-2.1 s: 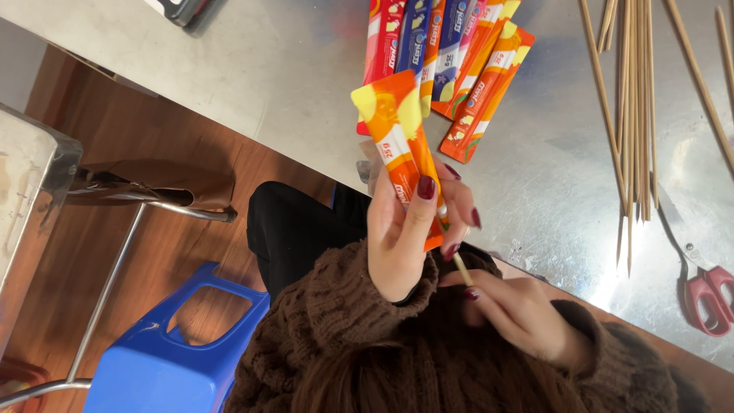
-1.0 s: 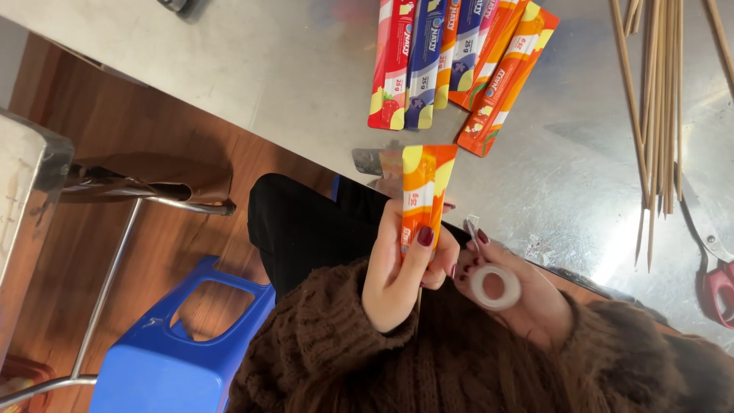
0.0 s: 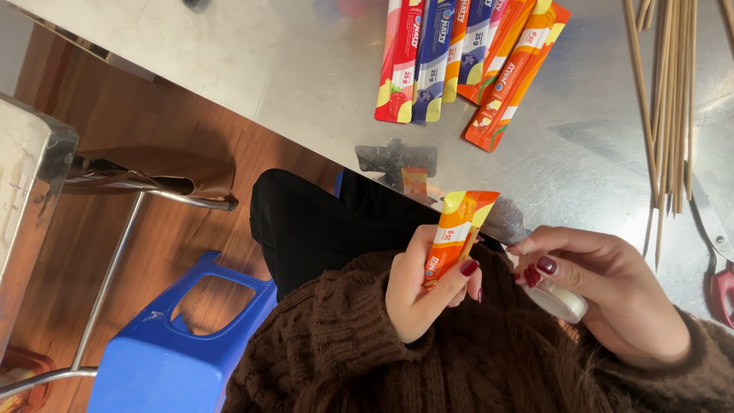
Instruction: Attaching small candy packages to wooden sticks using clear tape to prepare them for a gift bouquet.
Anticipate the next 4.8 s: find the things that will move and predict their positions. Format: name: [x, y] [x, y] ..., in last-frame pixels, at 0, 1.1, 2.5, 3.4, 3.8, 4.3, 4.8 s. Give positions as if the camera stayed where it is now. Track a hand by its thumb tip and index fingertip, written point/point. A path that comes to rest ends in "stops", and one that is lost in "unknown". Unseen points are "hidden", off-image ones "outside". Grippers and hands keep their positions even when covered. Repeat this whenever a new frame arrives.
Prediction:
orange candy packet: [454, 235] [455, 234] [465, 253] [455, 223] [463, 223] [454, 238] [439, 238]
clear tape roll: [555, 298] [543, 261] [526, 258] [501, 253] [501, 255] [505, 249] [481, 263]
left hand: [468, 267]/[464, 248] [454, 263]/[455, 225] [455, 282]/[472, 233] [454, 254]/[431, 197] [461, 260]/[450, 210] [438, 239]/[460, 247] [424, 237]/[441, 198]
right hand: [542, 266]/[519, 255] [482, 263]/[488, 236] [483, 274]/[455, 225] [454, 267]/[445, 207] [473, 271]/[511, 230] [505, 258]/[514, 257] [479, 301]/[482, 270]

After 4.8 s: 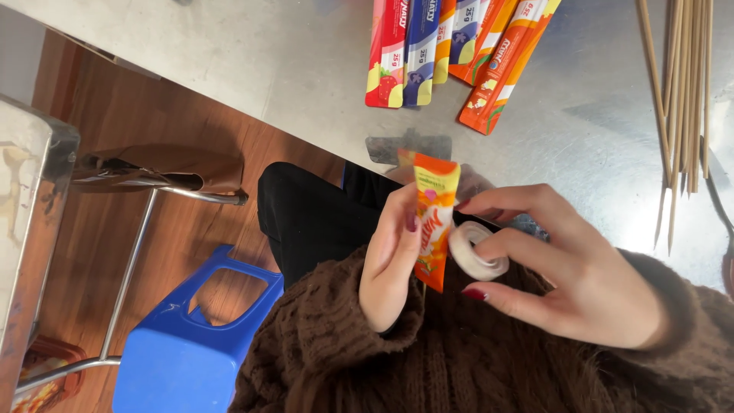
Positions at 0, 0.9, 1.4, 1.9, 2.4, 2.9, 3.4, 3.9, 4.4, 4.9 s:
orange candy packet: [434, 224] [404, 235] [398, 216] [383, 211] [401, 219] [379, 219] [376, 233] [377, 230] [389, 211] [351, 227]
wooden stick: [424, 293] [419, 286] [409, 266] [401, 282] [406, 283] [406, 291] [401, 280] [409, 280] [409, 267] [400, 295]
clear tape roll: [478, 249] [498, 240] [474, 227] [442, 231] [467, 223] [466, 224] [440, 243] [435, 243] [433, 232] [469, 226]
left hand: [417, 223]/[437, 182] [411, 207]/[461, 190] [393, 196]/[411, 165] [404, 195]/[397, 199] [406, 194]/[409, 181] [368, 194]/[380, 173] [375, 203]/[382, 206] [404, 236]/[429, 167] [405, 202]/[395, 172] [335, 218]/[392, 159]
right hand: [477, 288]/[479, 256] [481, 274]/[507, 239] [455, 266]/[488, 232] [434, 275]/[454, 234] [440, 266]/[484, 223] [447, 275]/[477, 226] [427, 280]/[455, 242] [419, 272]/[444, 234] [432, 263]/[444, 231] [461, 254]/[481, 226]

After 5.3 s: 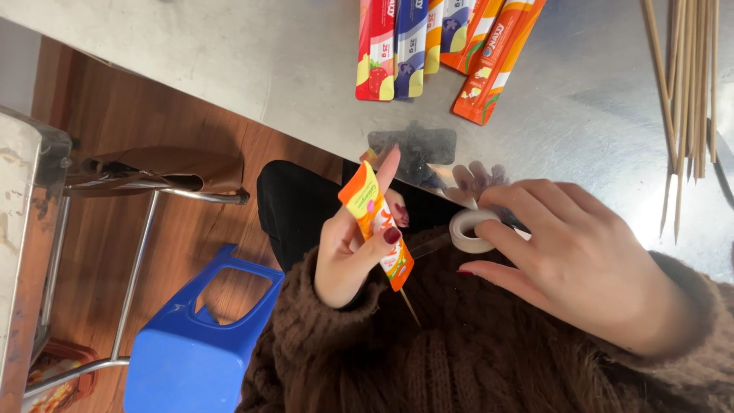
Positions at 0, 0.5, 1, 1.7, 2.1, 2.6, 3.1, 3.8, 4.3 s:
orange candy packet: [377, 225] [371, 226] [349, 243] [371, 232] [361, 223] [351, 221] [400, 209] [453, 157] [594, 44]
wooden stick: [405, 297] [401, 285] [390, 287] [395, 275] [394, 293] [394, 297] [410, 299] [449, 270] hidden
clear tape roll: [475, 231] [435, 247] [417, 271] [438, 243] [424, 246] [428, 259] [448, 253] [565, 209] [733, 135]
left hand: [394, 235]/[392, 178] [358, 200]/[392, 181] [345, 236]/[399, 181] [374, 225]/[395, 198] [345, 207]/[377, 158] [342, 220]/[378, 186] [433, 255]/[439, 222] [467, 219]/[471, 199] [577, 111]/[552, 100]
right hand: [463, 269]/[494, 234] [431, 274]/[450, 245] [407, 303]/[431, 264] [433, 279]/[456, 254] [431, 291]/[439, 257] [422, 283]/[459, 277] [434, 275]/[476, 269] [505, 234]/[553, 226] [624, 168]/[656, 157]

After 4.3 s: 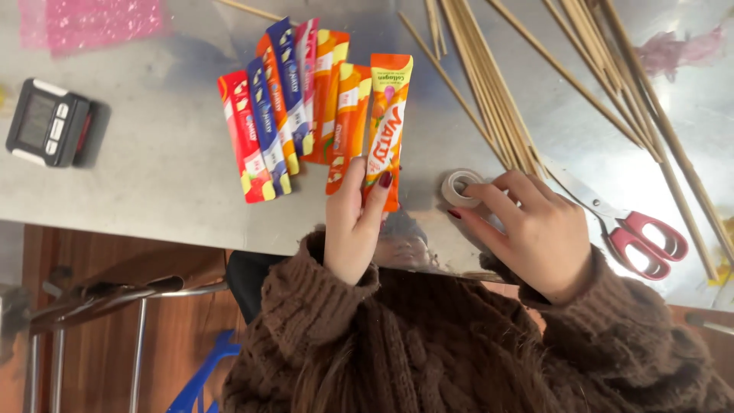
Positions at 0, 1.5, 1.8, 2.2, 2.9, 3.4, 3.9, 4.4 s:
orange candy packet: [387, 130] [352, 173] [350, 183] [369, 176] [367, 177] [365, 179] [358, 180] [348, 195]
wooden stick: hidden [413, 268] [421, 259] [414, 274] [411, 272] [415, 274] [408, 273] [405, 287]
clear tape roll: [462, 188] [414, 176] stops
red-handled scissors: [608, 216] [628, 221] [592, 304] [492, 296] [489, 291] [487, 293] [501, 313] [577, 178]
left hand: [388, 181]/[381, 170] [389, 225]/[362, 164] [390, 228]/[369, 168] [400, 231]/[381, 167] [398, 232]/[390, 183] [397, 233]/[388, 186] [394, 234]/[370, 165] [384, 236]/[355, 176]
right hand: [458, 206]/[474, 193] [653, 269]/[668, 231] [578, 299]/[578, 273] [522, 342]/[536, 334] [498, 339]/[533, 321] [499, 339]/[529, 324] [511, 337]/[522, 334] [603, 233]/[626, 205]

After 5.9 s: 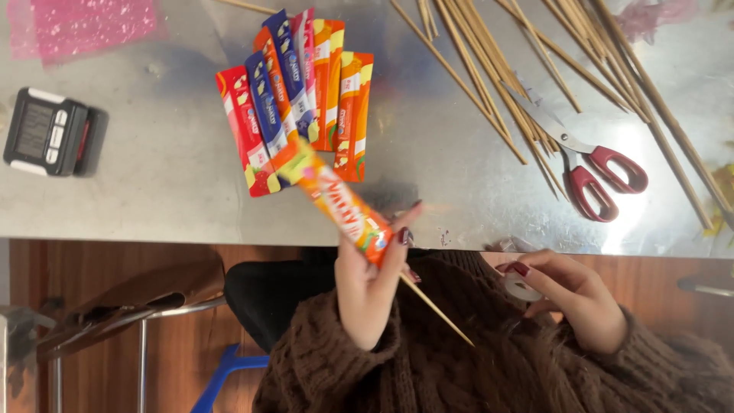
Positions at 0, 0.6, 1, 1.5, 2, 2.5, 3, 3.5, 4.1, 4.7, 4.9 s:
orange candy packet: [336, 203] [321, 193] [321, 155] [411, 115] outside [542, 25] [405, 62] stops
wooden stick: [421, 295] [404, 286] [372, 244] [426, 199] [512, 128] [559, 208] [431, 167] [438, 163] stops
clear tape roll: [523, 283] [522, 271] [513, 267] hidden hidden hidden hidden [505, 267] stops
orange candy packet: [352, 117] [352, 117] [352, 117] [352, 117] [352, 117] [352, 117] [352, 117] [352, 117] [354, 104] [333, 149] [353, 160]
wooden stick: hidden hidden hidden hidden hidden hidden hidden hidden hidden [504, 161] [622, 220]
left hand: [406, 243]/[384, 208] [354, 226]/[379, 218] [348, 201]/[373, 185] [411, 165]/[427, 180] unknown
right hand: [526, 275]/[509, 267] [533, 238]/[496, 262] [533, 223]/[504, 219] [443, 170]/[422, 132] [601, 31]/outside [552, 85]/[526, 48] [414, 101]/[428, 25] outside [472, 141]/[480, 116] [521, 210]/[518, 196] [516, 213]/[511, 211]

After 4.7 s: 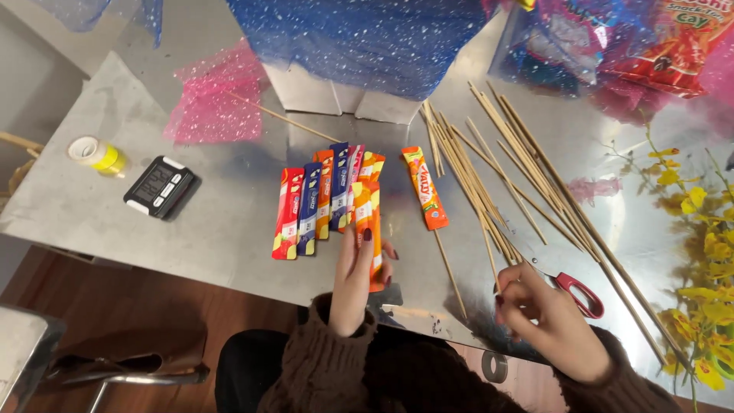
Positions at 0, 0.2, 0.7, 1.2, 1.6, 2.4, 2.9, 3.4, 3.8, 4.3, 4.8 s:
clear tape roll: [494, 366] [494, 366] [494, 366] [494, 366] [494, 366] [494, 366] [494, 366] [490, 371] [509, 383] [525, 392] [530, 378]
orange candy packet: [368, 233] [382, 243] [376, 258] [262, 264] [312, 266] [338, 255] [276, 251] [350, 248] [368, 248] [363, 241] [375, 243]
wooden stick: [493, 266] [572, 315] [457, 354] [349, 308] [375, 315] [389, 326] [330, 300] [378, 316] [384, 319] [371, 325] hidden
left hand: [376, 239]/[380, 223] [385, 245]/[395, 223] [393, 260]/[402, 246] [273, 263]/[284, 247] [326, 269]/[337, 256] [359, 265]/[367, 253] [304, 261]/[289, 243] [371, 274]/[357, 258] [382, 274]/[376, 252] [375, 269]/[372, 240] [383, 269]/[385, 250]
right hand: [505, 307]/[503, 295] [499, 300]/[495, 298] [417, 322]/[405, 304] [425, 386]/[411, 343] [413, 351]/[392, 342] [401, 346]/[386, 358] [555, 368]/[535, 367] [499, 365]/[483, 367] [517, 376]/[498, 366] [514, 352]/[512, 366] [514, 339]/[507, 329]

